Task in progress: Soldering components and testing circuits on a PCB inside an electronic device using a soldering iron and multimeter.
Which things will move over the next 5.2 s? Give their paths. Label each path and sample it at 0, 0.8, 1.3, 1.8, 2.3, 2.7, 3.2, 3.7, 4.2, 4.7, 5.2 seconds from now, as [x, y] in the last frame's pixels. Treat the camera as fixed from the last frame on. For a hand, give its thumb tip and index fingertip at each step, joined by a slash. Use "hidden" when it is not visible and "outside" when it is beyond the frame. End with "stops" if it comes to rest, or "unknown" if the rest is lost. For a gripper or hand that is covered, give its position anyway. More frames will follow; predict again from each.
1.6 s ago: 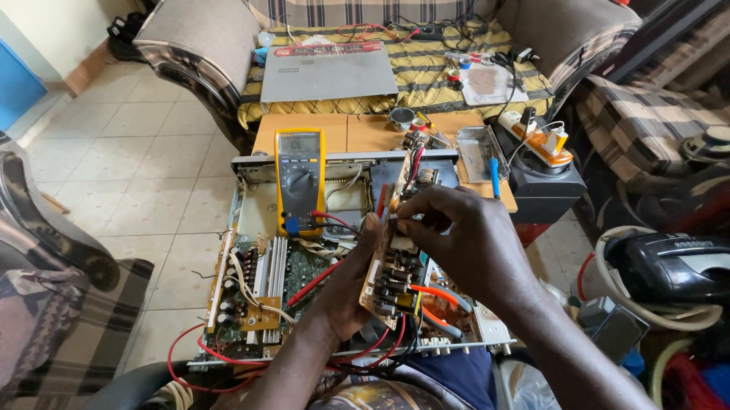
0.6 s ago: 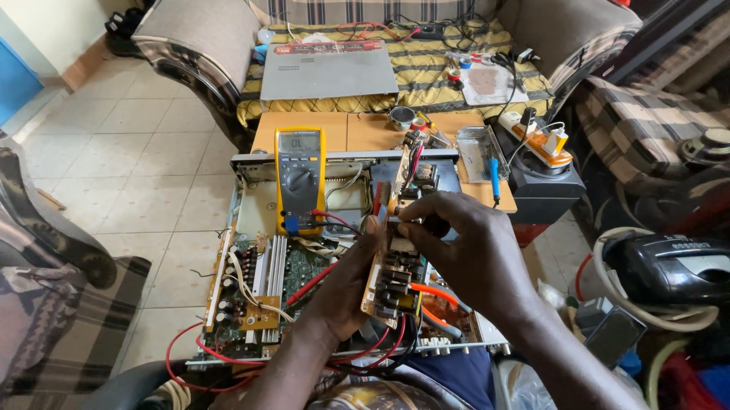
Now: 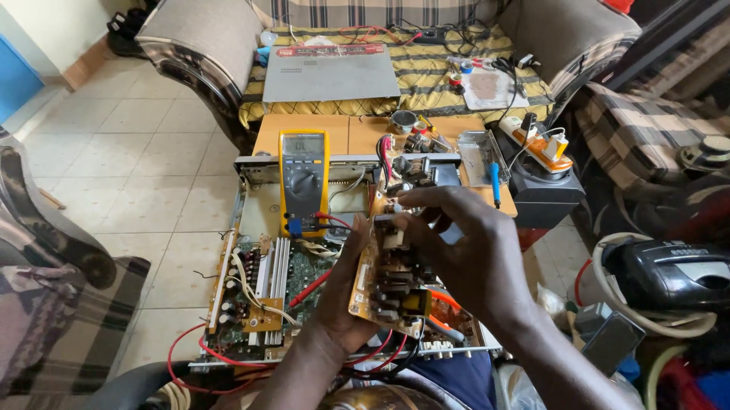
green and tan circuit board: [391, 241] [380, 239] [380, 239] [366, 244] [323, 275] [311, 276] [324, 279] [333, 278] [337, 278] [335, 280] [331, 282]
small cylindrical capacitor: hidden hidden hidden [448, 241] [378, 276] [352, 284] [320, 272] [313, 273] stops
red toothbrush: [372, 203] hidden hidden hidden hidden [277, 231] [289, 234] [300, 232] stops
left hand: [359, 222]/[417, 215] [328, 213]/[406, 211] [326, 219]/[391, 207] [319, 220]/[396, 220] [279, 256]/[343, 265] [280, 256]/[346, 266] [289, 262]/[362, 255] [301, 260]/[356, 257] [302, 261]/[359, 256] [303, 264]/[354, 254] [297, 262]/[363, 250]
right hand: [399, 222]/[401, 200] [427, 283]/[438, 276] [416, 283]/[429, 258] [448, 254]/[448, 232] [387, 298]/[391, 270] [352, 300]/[356, 275] [332, 284]/[333, 269] [322, 284]/[327, 273] [329, 282]/[328, 272] [327, 281]/[327, 269] [320, 278]/[318, 269]

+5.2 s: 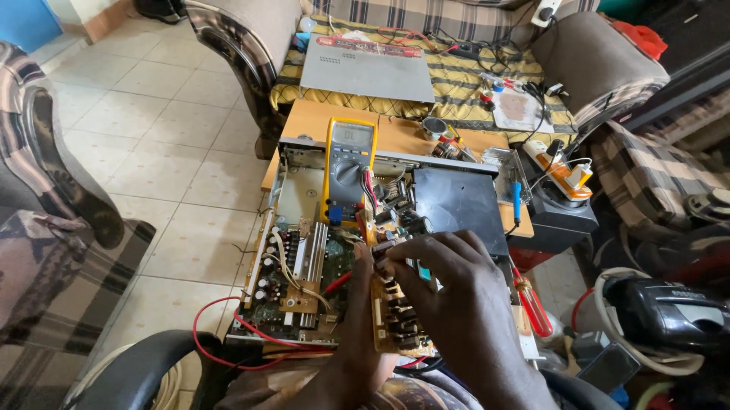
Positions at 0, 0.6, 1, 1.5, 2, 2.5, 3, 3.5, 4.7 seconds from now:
green and tan circuit board: [389, 273] [388, 273] [388, 274] [389, 277] [389, 277] [389, 275] [388, 276] [391, 274] [435, 241]
small cylindrical capacitor: [382, 263] [379, 264] [380, 264] [380, 265] [381, 265] [381, 264] [382, 262] [387, 264] [450, 266]
red toothbrush: [362, 222] [360, 221] [362, 221] [362, 221] [362, 221] [361, 221] [362, 221] [364, 222] [418, 224]
left hand: [360, 249]/[422, 247] [361, 249]/[421, 257] [364, 247]/[429, 260] [366, 248]/[431, 256] [363, 248]/[427, 250] [363, 249]/[425, 255] [361, 248]/[421, 255] [362, 249]/[430, 242] [426, 255]/[424, 200]
right hand: [388, 268]/[386, 259] [391, 274]/[390, 260] [395, 271]/[391, 263] [392, 273]/[387, 267] [392, 273]/[389, 273] [392, 267]/[387, 263] [393, 273]/[392, 262] [407, 262]/[400, 246] [467, 266]/[458, 248]

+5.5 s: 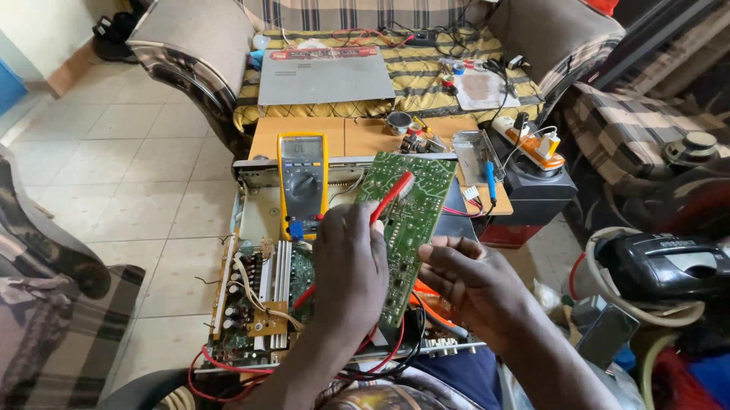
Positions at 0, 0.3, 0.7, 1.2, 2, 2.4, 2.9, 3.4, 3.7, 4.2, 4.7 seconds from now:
green and tan circuit board: [404, 228] [418, 208] [407, 203] [412, 199] stops
red toothbrush: [387, 202] [406, 181] [327, 151] [304, 238] [292, 245] [292, 257] [297, 245] [307, 236] stops
thin solder wire: hidden hidden hidden hidden hidden hidden hidden hidden hidden [303, 260] [247, 250]
left hand: [377, 228]/[375, 210] [381, 195]/[390, 179] [311, 178]/[317, 163] [289, 261]/[288, 241] [283, 263]/[283, 246] [292, 280]/[288, 277] [309, 281]/[305, 263] [308, 268]/[302, 263] [311, 260]/[301, 259] [311, 262]/[309, 264] [284, 256]/[270, 236]
right hand: [427, 250]/[434, 242] [433, 230]/[436, 234] [429, 216]/[437, 226] [432, 221]/[430, 221] [448, 238]/[434, 231] [449, 238]/[433, 231] [448, 239]/[432, 231] [450, 237]/[432, 230] stops

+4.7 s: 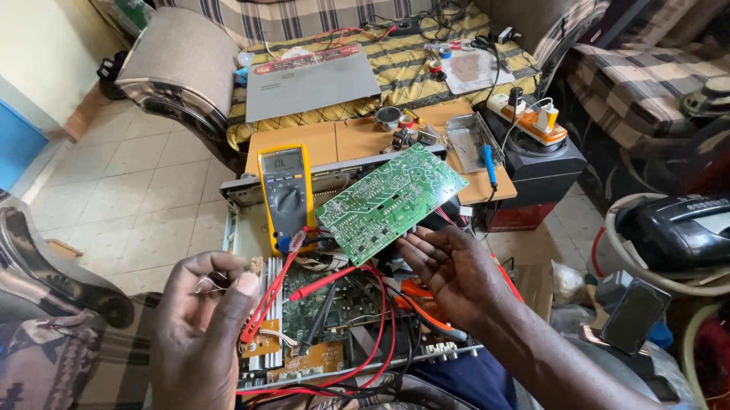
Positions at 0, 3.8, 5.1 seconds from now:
thin solder wire: [212, 284] [368, 268] [378, 256]
left hand: [250, 284]/[238, 265] [368, 268]/[374, 272] [360, 236]/[363, 230]
right hand: [434, 235]/[416, 231] [415, 226]/[393, 222] [415, 232]/[400, 227]

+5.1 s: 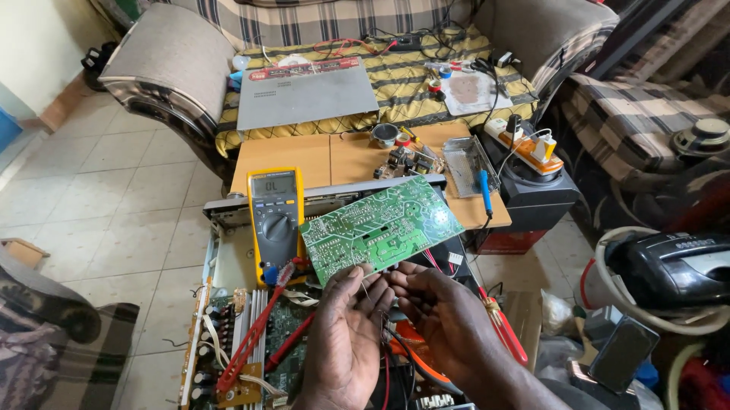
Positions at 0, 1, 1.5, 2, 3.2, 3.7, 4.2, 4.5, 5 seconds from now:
green and tan circuit board: [381, 231] [375, 233] [373, 232] [369, 230] [380, 208] [385, 209] [391, 212] stops
thin solder wire: [371, 298] [368, 295] [363, 297] [358, 293] [362, 273] [361, 274] [361, 277] [362, 292] [367, 296]
blue soldering iron: [484, 184] [484, 184] [484, 184] [484, 184] hidden [483, 182] [481, 175] [483, 175] [489, 157]
left hand: [353, 276]/[356, 268] [354, 276]/[360, 271] [348, 276]/[352, 270] [340, 275]/[344, 268] [347, 254]/[355, 250] [348, 260]/[356, 256] [352, 272]/[356, 267] [354, 275]/[356, 282] [350, 264]/[359, 260]
right hand: [412, 275]/[395, 266] [398, 274]/[404, 250] [395, 268]/[402, 258] [387, 285]/[387, 197] [430, 157]/[437, 136] [488, 209]/[499, 209] [490, 190]/[487, 193] [490, 202]/[483, 186] [482, 172]/[476, 170]

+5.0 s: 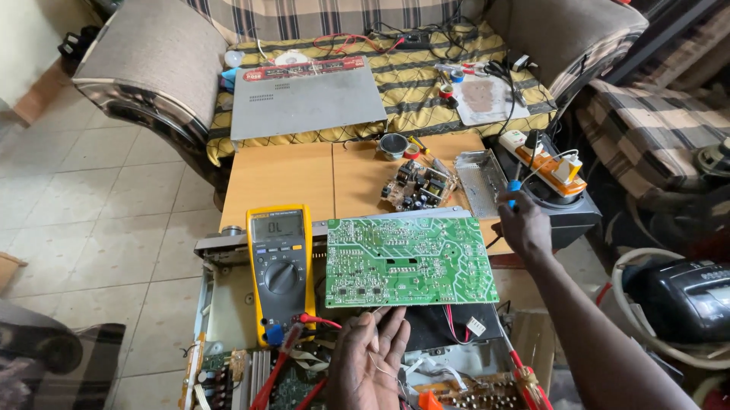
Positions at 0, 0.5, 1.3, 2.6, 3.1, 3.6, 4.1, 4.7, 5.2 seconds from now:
green and tan circuit board: [408, 262] [407, 269] [414, 275] stops
thin solder wire: [381, 362] [383, 364] [392, 374] [384, 361] [383, 361] [385, 363] [389, 361] [395, 360] [388, 368]
blue soldering iron: [513, 189] [581, 174] [556, 310] [543, 307] [529, 303] [516, 281] [512, 281] [513, 281] [523, 275]
left hand: [362, 323]/[371, 316] [371, 324]/[376, 352] [378, 323]/[381, 341] [372, 312]/[372, 325] [367, 316]/[371, 333] [368, 314]/[374, 328] [369, 313]/[377, 330] [369, 318]/[380, 337] [377, 322]/[381, 343]
right hand: [505, 204]/[497, 200] [559, 202]/[551, 179] [621, 309]/[555, 299] [600, 297]/[549, 302] [564, 307]/[533, 293] [563, 283]/[523, 274] [560, 287]/[524, 273] [558, 287]/[526, 274] [581, 273]/[532, 270]

